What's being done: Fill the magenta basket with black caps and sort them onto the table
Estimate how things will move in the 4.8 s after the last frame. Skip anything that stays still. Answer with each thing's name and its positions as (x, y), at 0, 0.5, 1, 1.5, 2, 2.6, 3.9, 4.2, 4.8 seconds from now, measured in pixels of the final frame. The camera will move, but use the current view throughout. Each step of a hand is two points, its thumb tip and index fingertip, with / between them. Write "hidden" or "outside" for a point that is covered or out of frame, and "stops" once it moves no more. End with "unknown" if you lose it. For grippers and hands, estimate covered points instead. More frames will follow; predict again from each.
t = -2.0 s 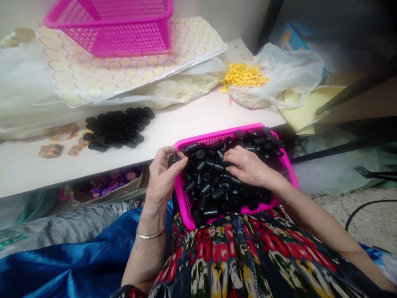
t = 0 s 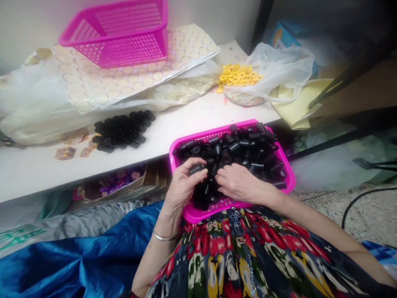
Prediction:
black inner cap: (197, 170) (213, 166) (216, 167) (216, 168) (213, 165) (212, 167) hidden hidden hidden
black cylindrical cap: hidden (234, 158) (229, 158) (232, 159) (237, 159) (233, 167) (117, 149) (118, 145) hidden
left hand: (208, 172)/(205, 163) (224, 166)/(221, 162) (227, 170)/(224, 161) (229, 174)/(225, 162) (223, 171)/(218, 159) (221, 174)/(218, 162) (132, 147)/(121, 151) (150, 149)/(142, 148) (220, 181)/(224, 175)
right hand: (218, 187)/(219, 184) (240, 152)/(232, 149) (239, 160)/(232, 151) (235, 165)/(234, 152) (234, 171)/(234, 153) (227, 177)/(223, 162) (252, 153)/(251, 149) (236, 167)/(231, 157) (243, 163)/(240, 153)

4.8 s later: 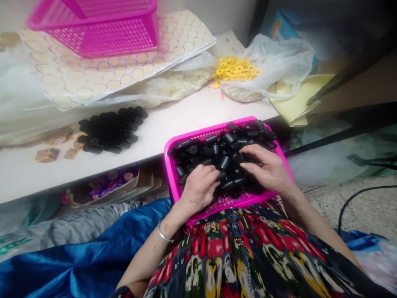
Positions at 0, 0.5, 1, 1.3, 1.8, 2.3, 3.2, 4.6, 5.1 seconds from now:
black cylindrical cap: hidden (239, 170) (223, 182) (133, 158) (119, 152) (125, 149) stops
black inner cap: hidden hidden hidden hidden hidden hidden (209, 146) (225, 155) hidden
black cylindrical cap: hidden hidden hidden hidden hidden hidden (241, 149) (238, 158) hidden
left hand: (219, 182)/(223, 176) (223, 183)/(219, 170) (221, 190)/(224, 177) (147, 157)/(135, 155) (133, 148)/(126, 154) (180, 152)/(178, 150) (218, 156)/(208, 142) (234, 158)/(229, 152) unknown
right hand: (243, 164)/(240, 153) (241, 179)/(239, 164) (226, 192)/(223, 170) (246, 156)/(243, 153) (226, 170)/(225, 169) (213, 168)/(209, 170) (241, 151)/(239, 141) (226, 173)/(235, 151) (323, 191)/(289, 140)

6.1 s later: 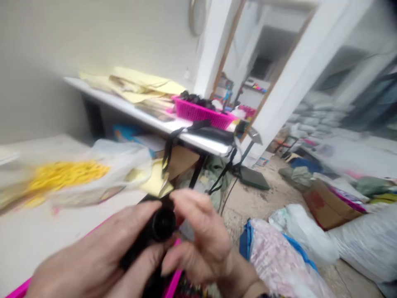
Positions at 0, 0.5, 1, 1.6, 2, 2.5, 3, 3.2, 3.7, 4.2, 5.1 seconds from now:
right hand: (171, 260)/(180, 195) (124, 289)/(119, 275) (113, 297)/(107, 290) outside outside outside outside/(97, 279) outside/(96, 289) outside outside outside

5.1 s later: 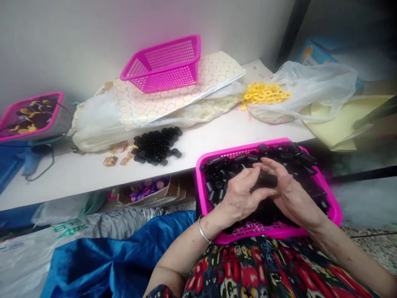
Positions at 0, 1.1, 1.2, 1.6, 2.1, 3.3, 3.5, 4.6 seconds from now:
black cylindrical cap: (267, 180) (174, 146) (175, 145) (178, 144) stops
black inner cap: hidden hidden hidden (198, 169) (231, 171) hidden hidden hidden
black cylindrical cap: hidden hidden hidden hidden (248, 174) (238, 177) (225, 185) (171, 151)
left hand: (273, 188)/(271, 172) (183, 144)/(177, 146) (185, 144)/(181, 147) (201, 156)/(202, 154) (228, 160)/(229, 161) (244, 181)/(245, 175) (231, 203)/(234, 178) (180, 151)/(174, 154)
right hand: (282, 176)/(261, 161) (253, 184)/(251, 185) (248, 186)/(245, 185) (244, 183)/(240, 178) (249, 179)/(249, 169) (244, 184)/(238, 174) (229, 190)/(224, 182) (260, 190)/(259, 185)

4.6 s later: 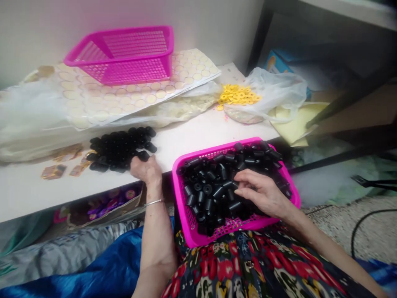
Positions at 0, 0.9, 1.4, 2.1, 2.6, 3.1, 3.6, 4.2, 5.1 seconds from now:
black inner cap: hidden hidden hidden hidden (230, 173) (233, 163) (231, 171) hidden hidden
black cylindrical cap: hidden hidden (248, 166) (255, 174) (251, 176) (258, 177) (253, 179) (235, 183) (143, 162)
left hand: (154, 155)/(147, 159) (214, 180)/(214, 178) (215, 185)/(214, 180) (228, 175)/(229, 175) (239, 182)/(236, 173) (238, 164)/(233, 159) (240, 176)/(232, 165) (224, 193)/(234, 174) (154, 160)/(147, 164)
right hand: (238, 190)/(237, 185) (236, 168)/(230, 164) (243, 174)/(239, 162) (251, 179)/(247, 168) (248, 181)/(238, 171) (248, 181)/(244, 171) (244, 183)/(240, 176) (228, 191)/(227, 181) (237, 151)/(236, 149)

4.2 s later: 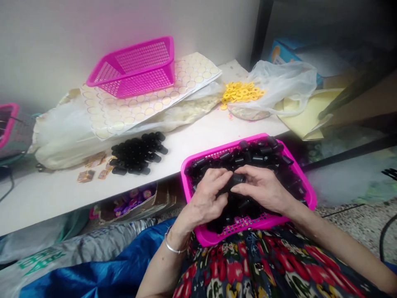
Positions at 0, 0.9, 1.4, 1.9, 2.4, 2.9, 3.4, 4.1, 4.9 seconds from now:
black cylindrical cap: (236, 180) (154, 165) (155, 164) (155, 164) (155, 164) (155, 164) (155, 164) hidden hidden
black cylindrical cap: hidden hidden (252, 152) (253, 157) (248, 159) (246, 161) (238, 167) (166, 165) (160, 161)
left hand: (227, 190)/(236, 172) (163, 162)/(158, 166) (203, 156)/(200, 155) (228, 163)/(230, 157) (236, 169)/(237, 161) (236, 172)/(235, 163) (240, 174)/(240, 166) (174, 167)/(168, 160) (200, 165)/(205, 160)
right hand: (231, 188)/(230, 179) (240, 149)/(240, 147) (250, 156)/(252, 146) (250, 162)/(253, 153) (248, 165)/(249, 156) (247, 167)/(248, 158) (241, 172)/(240, 161) (233, 160)/(231, 158) (233, 159)/(231, 159)

